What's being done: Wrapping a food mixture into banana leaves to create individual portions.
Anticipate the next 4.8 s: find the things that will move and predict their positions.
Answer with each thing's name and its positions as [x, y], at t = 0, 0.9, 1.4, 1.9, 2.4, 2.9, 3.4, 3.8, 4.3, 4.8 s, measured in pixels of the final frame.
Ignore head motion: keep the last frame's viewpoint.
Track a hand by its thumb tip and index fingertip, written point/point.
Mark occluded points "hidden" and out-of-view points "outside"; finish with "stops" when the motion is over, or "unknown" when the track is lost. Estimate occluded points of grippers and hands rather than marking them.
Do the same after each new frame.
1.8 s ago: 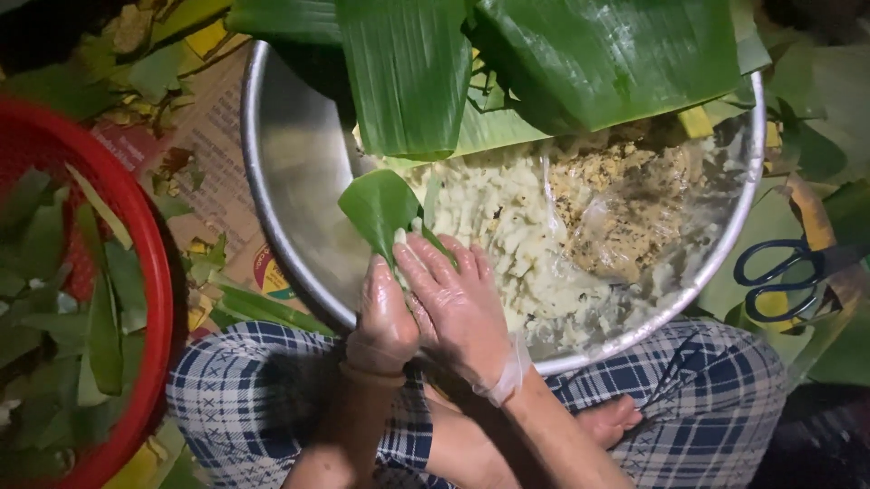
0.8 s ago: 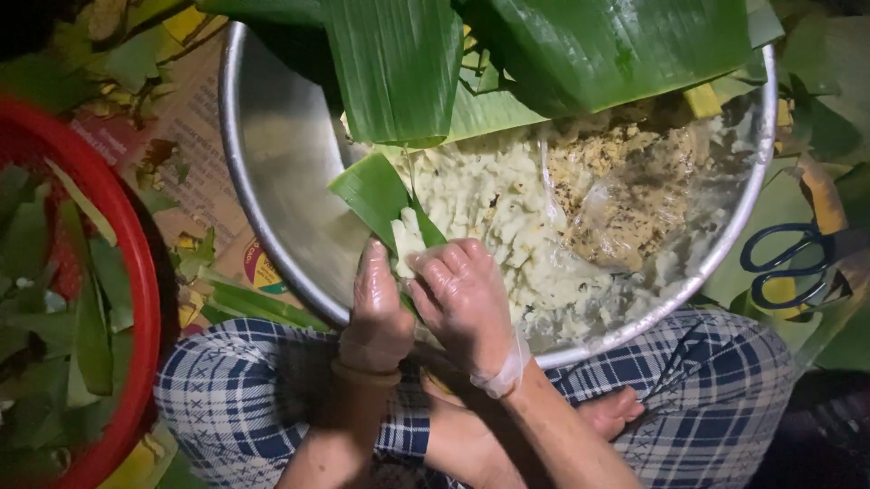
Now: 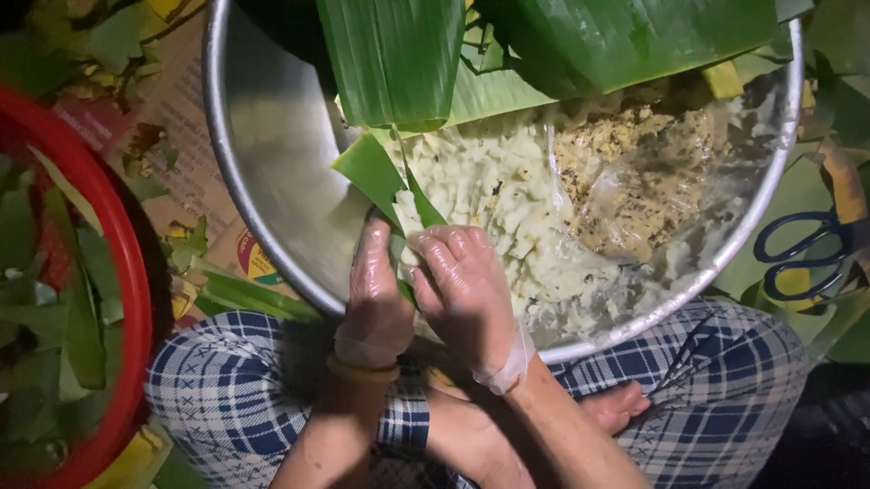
banana leaf piece: [385, 187] [365, 185] [354, 194] [382, 180] [384, 187] [387, 199] [384, 210] [377, 227] [405, 204] [386, 210]
lump of white dough: [409, 225] [391, 230] [378, 230] [405, 199] [405, 210] [406, 245] hidden hidden hidden hidden
left hand: [408, 250]/[404, 220] [357, 211]/[382, 203] [367, 222]/[364, 204] [370, 209]/[390, 195] [368, 226]/[388, 214] [384, 182]/[381, 189] [390, 204]/[398, 198] [369, 208]/[379, 215] [401, 201]/[434, 176] [373, 195]/[402, 185]
right hand: [404, 262]/[408, 243] [408, 261]/[403, 231] [441, 239]/[439, 253] [410, 276]/[389, 215] [391, 266]/[382, 227] [404, 275]/[436, 204] [408, 260]/[426, 204] [386, 270]/[401, 226] [404, 264]/[434, 217] [415, 260]/[424, 250]

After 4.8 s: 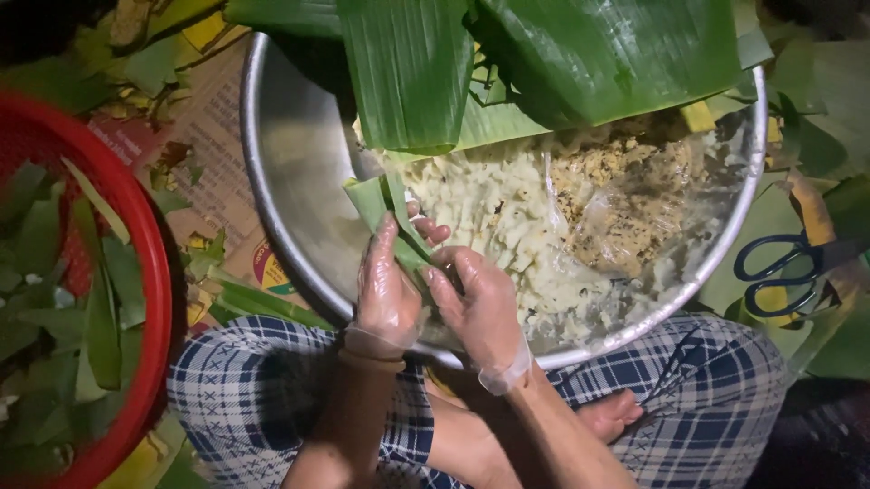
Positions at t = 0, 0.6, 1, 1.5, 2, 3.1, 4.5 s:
left hand: [384, 218]/[410, 208] [394, 220]/[409, 208] [400, 220]/[414, 208] [402, 221]/[416, 212] [409, 233]/[421, 215] [405, 226]/[416, 210] [406, 225]/[420, 212]
right hand: [425, 276]/[433, 267] [412, 268]/[426, 238] [406, 277]/[424, 239] [406, 274]/[424, 237] [422, 293]/[424, 225] [402, 274]/[420, 240] [416, 287]/[421, 237]

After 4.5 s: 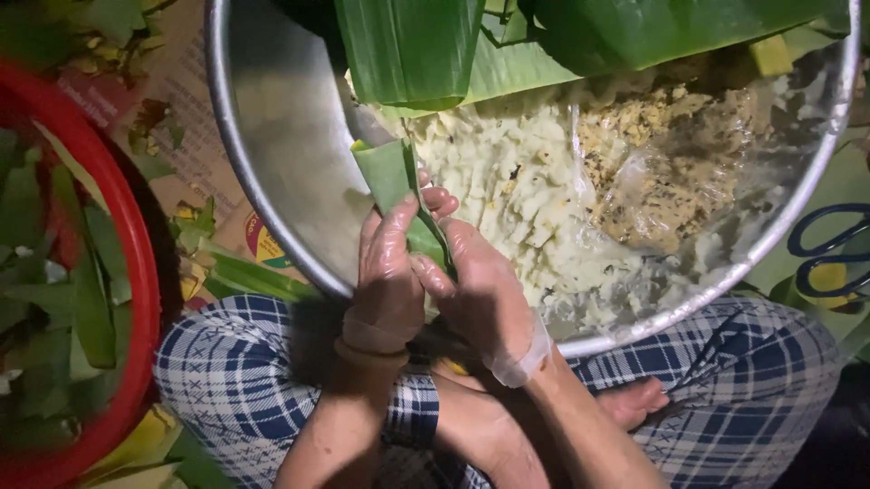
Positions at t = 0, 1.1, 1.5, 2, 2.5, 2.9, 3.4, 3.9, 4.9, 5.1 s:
banana leaf piece: [405, 198] [405, 202] [408, 198] [402, 213] [382, 212] [406, 207] hidden hidden hidden hidden
banana leaf piece: [409, 43] [409, 43] [409, 43] [409, 43] [409, 43] [409, 43] [409, 43] outside [425, 135] [437, 135]
left hand: [406, 198]/[425, 183] [412, 205]/[424, 180] [414, 203]/[422, 181] [394, 199]/[420, 183] [374, 181]/[406, 209] [395, 183]/[419, 218] [59, 189]/[70, 206] [482, 85]/outside [403, 169]/[398, 126] [410, 174]/[408, 134]
right hand: [416, 269]/[423, 212] [416, 273]/[427, 221] [406, 258]/[430, 217] [419, 252]/[420, 215] [409, 240]/[433, 202] [421, 255]/[425, 203] [536, 286]/[531, 247] [530, 282]/[541, 262] [445, 282]/[467, 278] [489, 305]/[489, 292]

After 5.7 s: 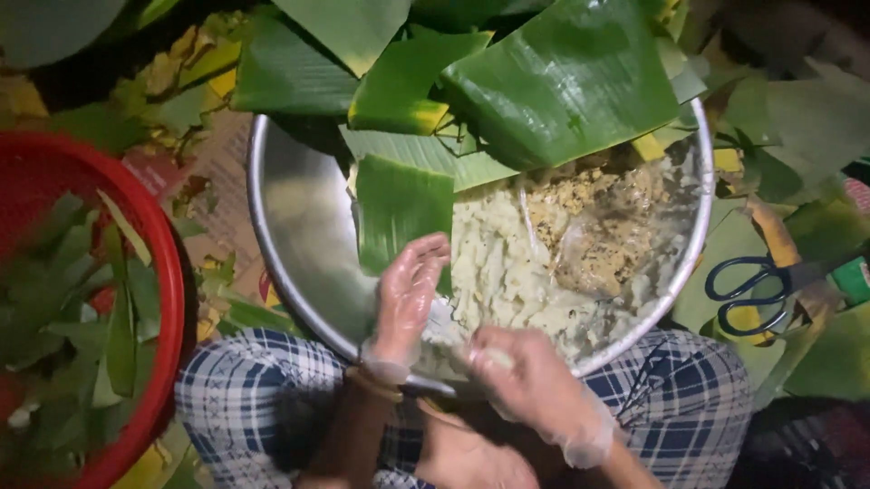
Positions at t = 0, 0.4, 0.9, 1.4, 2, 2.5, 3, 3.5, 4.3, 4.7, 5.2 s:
banana leaf piece: [404, 220] [404, 220] [404, 220] [404, 220] [404, 220] [404, 220] [404, 220] [404, 220] [415, 230] [432, 247] [446, 231]
lump of white dough: [492, 359] [447, 295] [463, 305] [398, 286] [421, 273] [436, 272] [439, 272] [491, 291] [497, 315] [472, 298] [444, 283]
left hand: [444, 267]/[445, 239] [442, 264]/[458, 242] [465, 270]/[472, 248] [395, 246]/[402, 232] [420, 263]/[432, 238] [422, 251]/[430, 232] [416, 252]/[440, 234] [470, 267]/[477, 235] [392, 218]/[363, 199] [429, 265]/[431, 228] [428, 286]/[429, 255]
right hand: [468, 349]/[471, 366] [446, 310]/[453, 286] [470, 304]/[471, 293] [526, 289]/[525, 294] [529, 249]/[542, 233] [519, 238]/[524, 221] [449, 305]/[446, 274] [476, 300]/[492, 250] [495, 308]/[488, 277] [479, 295]/[471, 251] [437, 289]/[432, 239]

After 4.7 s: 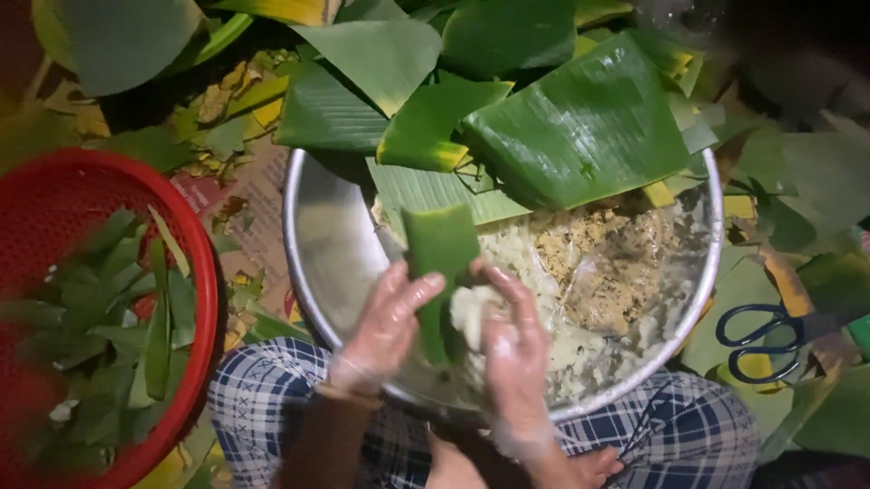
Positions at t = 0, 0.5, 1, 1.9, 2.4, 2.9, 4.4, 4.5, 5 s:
banana leaf piece: [440, 265] [455, 251] [450, 255] [423, 275] [409, 306] hidden hidden hidden hidden
large banana leaf piece: [580, 128] [580, 128] [580, 128] [580, 128] [580, 128] [551, 140] [528, 209] [544, 201] [477, 148]
lump of white dough: [474, 314] [449, 299] [435, 275] hidden hidden hidden hidden hidden hidden
left hand: [435, 280]/[440, 246] [435, 301]/[438, 272] [419, 293]/[422, 262] [413, 267]/[431, 262] [386, 271]/[399, 279] [158, 334]/[183, 330] [501, 253]/[472, 227] [500, 237]/[483, 224] [423, 246]/[404, 226]
right hand: [480, 312]/[476, 270] [443, 305]/[440, 257] [456, 330]/[443, 273] [433, 307]/[429, 266] [412, 318]/[420, 289] [545, 202]/[545, 195] [579, 203]/[610, 193] [579, 205]/[583, 180] [497, 332]/[493, 342]

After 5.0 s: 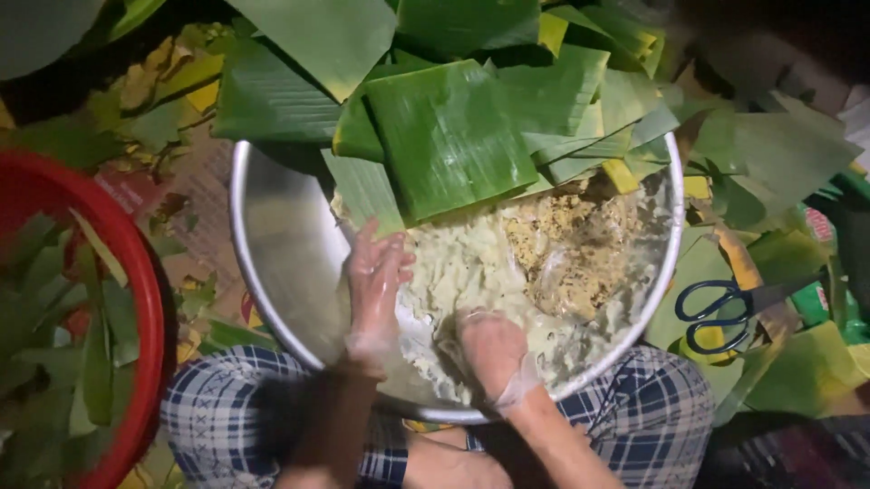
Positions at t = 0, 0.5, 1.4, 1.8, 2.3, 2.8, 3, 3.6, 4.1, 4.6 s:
lump of white dough: hidden hidden [435, 294] [391, 284] [404, 292] [432, 289] [413, 292] [418, 288] [487, 335] [509, 332]
left hand: [395, 243]/[373, 222] [386, 269]/[385, 242] [417, 285]/[434, 255] [390, 270]/[383, 246] [377, 256]/[420, 235] [420, 266]/[436, 244] [415, 273]/[413, 249] [424, 283]/[422, 255] [464, 285]/[452, 237] [435, 183]/[424, 162]
right hand: [474, 324]/[470, 334] [442, 378]/[444, 364] [444, 303]/[443, 280] [440, 375]/[445, 369] [398, 314]/[399, 275] [435, 292]/[439, 284] [423, 316]/[426, 293] [440, 315]/[430, 295] [484, 300]/[478, 258] [521, 296]/[508, 271]

